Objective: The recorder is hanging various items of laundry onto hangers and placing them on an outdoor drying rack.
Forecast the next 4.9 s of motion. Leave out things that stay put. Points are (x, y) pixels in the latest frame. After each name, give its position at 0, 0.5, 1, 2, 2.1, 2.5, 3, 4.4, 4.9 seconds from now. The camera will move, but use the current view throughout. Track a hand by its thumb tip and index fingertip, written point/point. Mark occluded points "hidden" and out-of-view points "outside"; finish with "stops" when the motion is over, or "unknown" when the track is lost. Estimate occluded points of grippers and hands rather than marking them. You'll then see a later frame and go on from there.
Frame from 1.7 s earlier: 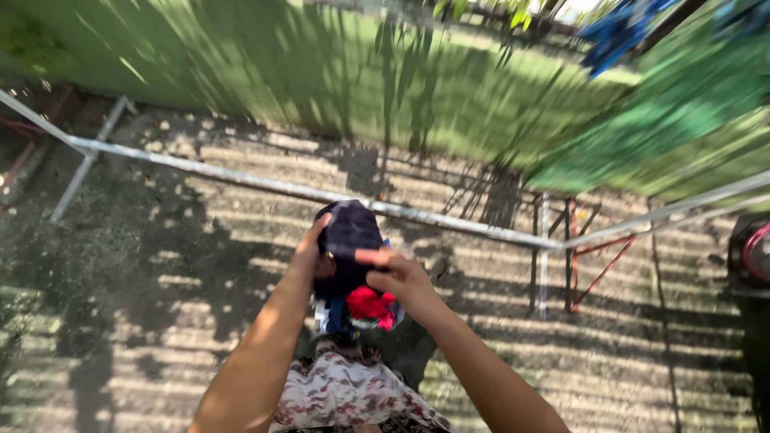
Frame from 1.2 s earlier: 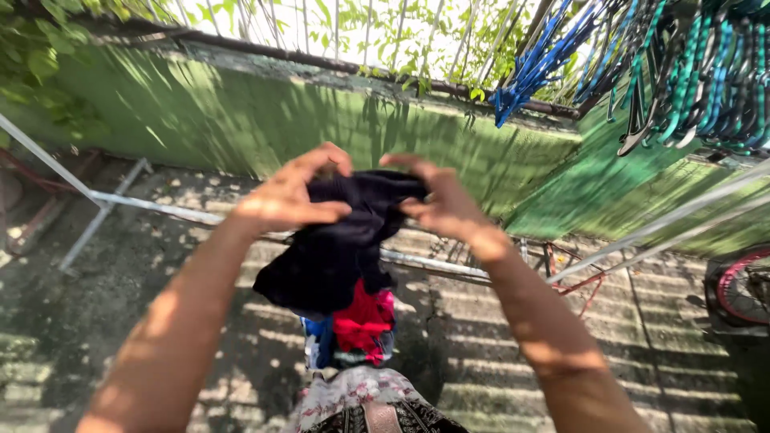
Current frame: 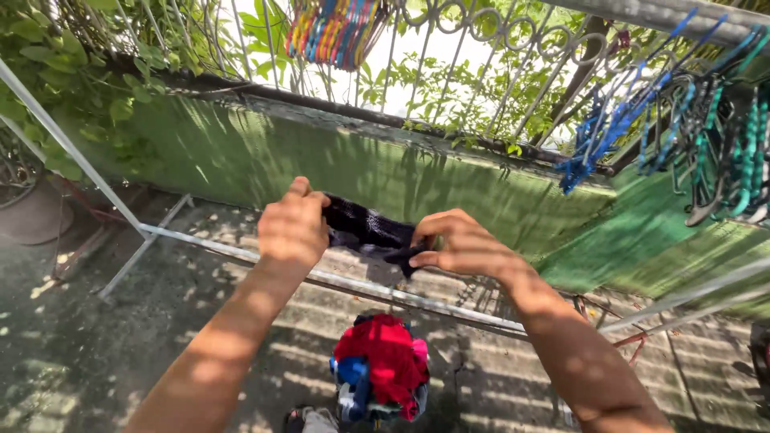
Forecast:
dark navy shorts: (368, 235) (313, 196) (334, 183) (321, 227) (309, 219) (282, 188) (260, 164) (170, 65) (170, 65)
yellow plastic hanger: hidden hidden (440, 51) (376, 133) (363, 116) (300, 129) (264, 116) hidden hidden
left hand: (328, 216)/(323, 208) (300, 165)/(308, 157) (314, 142)/(326, 128) (313, 168)/(320, 149) (303, 158)/(310, 142) (230, 132)/(241, 123) (222, 110)/(230, 96) (306, 214)/(300, 175) (378, 346)/(386, 324)
right hand: (421, 253)/(424, 242) (400, 32)/(398, 43) (434, 39)/(434, 42) (390, 152)/(380, 155) (394, 134)/(373, 138) (342, 140)/(337, 129) (297, 131)/(281, 116) (354, 204)/(362, 191) (426, 381)/(433, 376)

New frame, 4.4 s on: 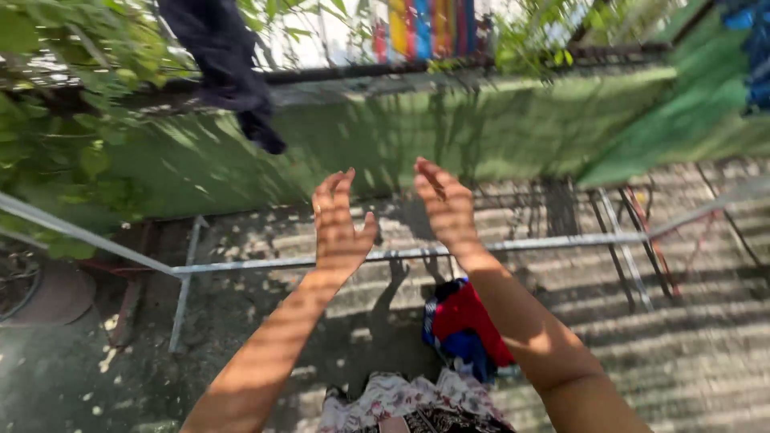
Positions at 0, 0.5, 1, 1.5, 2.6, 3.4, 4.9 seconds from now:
red printed T-shirt: (466, 319) (466, 319) (481, 318) (475, 310) (328, 282) (267, 324) (284, 270)
left hand: (370, 214)/(350, 169) (473, 317)/(473, 292) (450, 336)/(448, 321) (469, 350)/(455, 302) (264, 265)/(246, 261) (262, 272)/(280, 256) (219, 282)/(164, 234)
right hand: (419, 181)/(420, 162) (527, 332)/(530, 324) (482, 346)/(486, 341) (490, 292)/(490, 291) (396, 194)/(378, 184) (301, 356)/(267, 331) (336, 190)/(323, 185)

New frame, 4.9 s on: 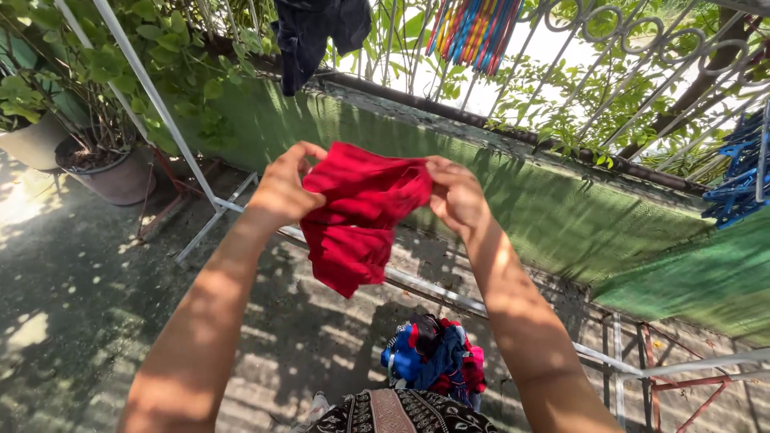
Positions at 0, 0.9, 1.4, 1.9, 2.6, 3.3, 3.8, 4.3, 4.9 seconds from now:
red printed T-shirt: (361, 210) (360, 261) (444, 187) (376, 242) (386, 223) (332, 295) (371, 217) (379, 277) (416, 215)
blue plastic hanger: hidden hidden hidden hidden hidden hidden hidden (546, 3) (579, 62)
left hand: (324, 189)/(311, 139) (398, 168)/(401, 185) (401, 241)/(388, 188) (374, 252)/(365, 255) (375, 163)/(400, 171) (349, 229)/(343, 226) (355, 164)/(357, 166) (408, 188)/(420, 172) (397, 165)/(404, 157)
right hand: (426, 171)/(418, 165) (407, 234)/(414, 223) (526, 121)/(527, 127) (475, 182)/(480, 175) (431, 204)/(412, 193) (501, 112)/(494, 133) (504, 31)/(499, 31) (544, 14)/(542, 29) (609, 128)/(602, 126)

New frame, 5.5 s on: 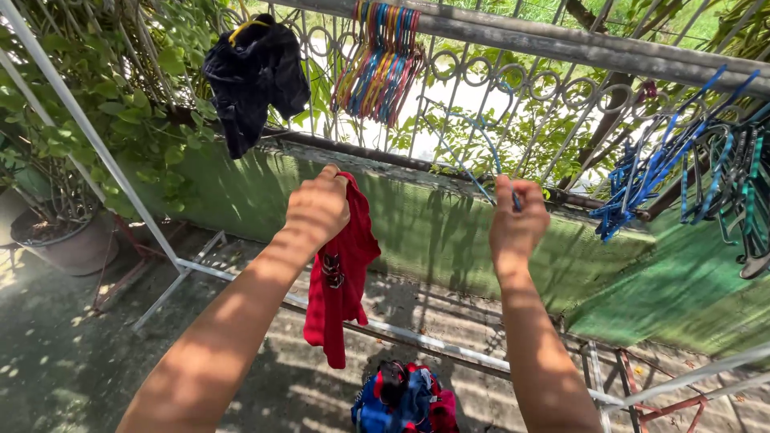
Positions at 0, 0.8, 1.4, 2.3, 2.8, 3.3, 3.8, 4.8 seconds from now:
red printed T-shirt: (339, 271) (348, 278) (285, 210) (155, 182) (170, 178) (189, 188) (220, 171) (190, 178)
blue plastic hanger: (472, 147) (377, 189) (273, 155) (180, 112) (180, 133) (209, 129) (232, 114) (206, 113)
left hand: (337, 192)/(337, 190) (352, 181)/(350, 174) (230, 160)/(241, 147) (129, 99)/(136, 92) (140, 129)/(152, 119) (130, 132)/(102, 79) (132, 172)/(130, 170) (146, 182)/(148, 174)
right hand: (503, 179)/(506, 189) (370, 265)/(371, 228) (372, 176)/(352, 167) (256, 189)/(237, 170) (241, 143)/(221, 132) (222, 117)/(231, 117) (260, 93)/(261, 91) (223, 120)/(214, 110)

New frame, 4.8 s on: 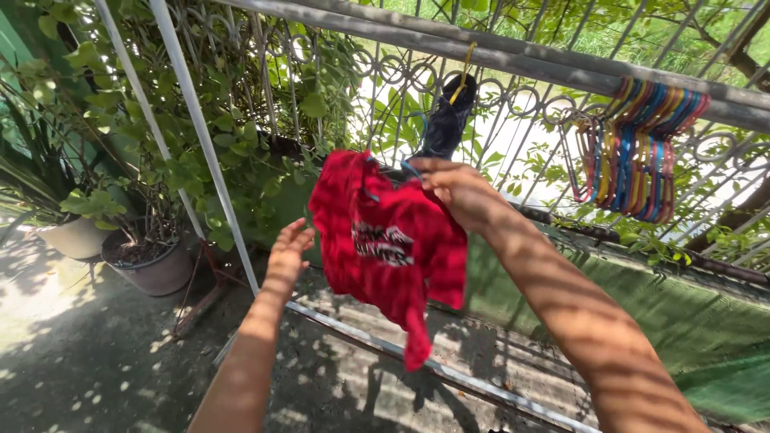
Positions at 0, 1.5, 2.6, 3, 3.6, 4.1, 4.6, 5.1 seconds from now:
red printed T-shirt: (387, 247) hidden hidden hidden (567, 241) stops
blue plastic hanger: (409, 174) hidden hidden hidden hidden hidden (435, 80) (435, 80)
blue shorts with white pockets: outside outside outside outside (509, 429) (450, 366) outside outside
left hand: (309, 233)/(303, 221) outside/(463, 425) outside (516, 431)/(513, 428) (424, 342)/(420, 336) (392, 385)/(395, 372) (453, 432)/(438, 391) outside/(562, 429)
right hand: (429, 185)/(416, 172) outside outside outside (541, 426)/(511, 403) (492, 382)/(479, 363) (447, 418)/(445, 423) (499, 419)/(499, 384)

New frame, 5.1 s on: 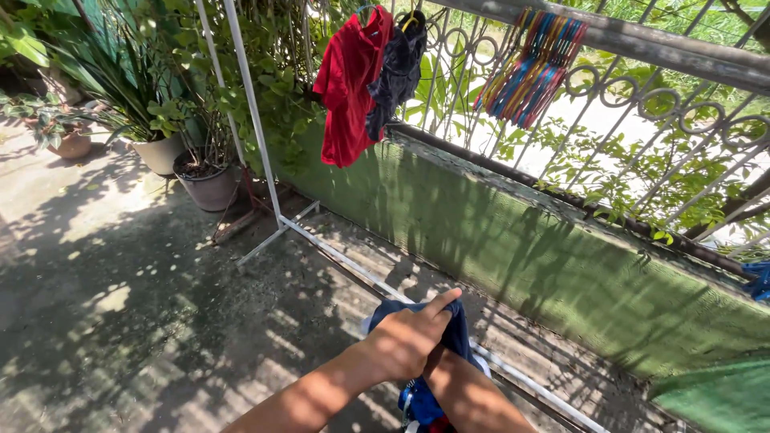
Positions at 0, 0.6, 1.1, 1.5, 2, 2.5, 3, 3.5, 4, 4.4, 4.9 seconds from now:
blue shorts with white pockets: (431, 331) (353, 312) (382, 312) (386, 303) (389, 298) (452, 317) (419, 246) (420, 249) (422, 293) (422, 317) (463, 354)
left hand: (425, 350)/(444, 319) (351, 308)/(346, 282) (375, 312)/(398, 276) (362, 309)/(389, 265) (346, 244)/(345, 236) (420, 325)/(424, 319) (374, 266)/(377, 248) (372, 286)/(379, 276) (372, 306)/(377, 296) (416, 278)/(414, 275) (432, 327)/(410, 316)
right hand: (425, 330)/(437, 308) (396, 283)/(391, 279) (392, 292)/(394, 270) (411, 272)/(407, 277) (426, 277)/(422, 306) (452, 313)/(450, 307) (469, 288)/(463, 241) (456, 296)/(465, 253) (475, 314)/(467, 292) (451, 298)/(470, 281) (503, 342)/(496, 339)

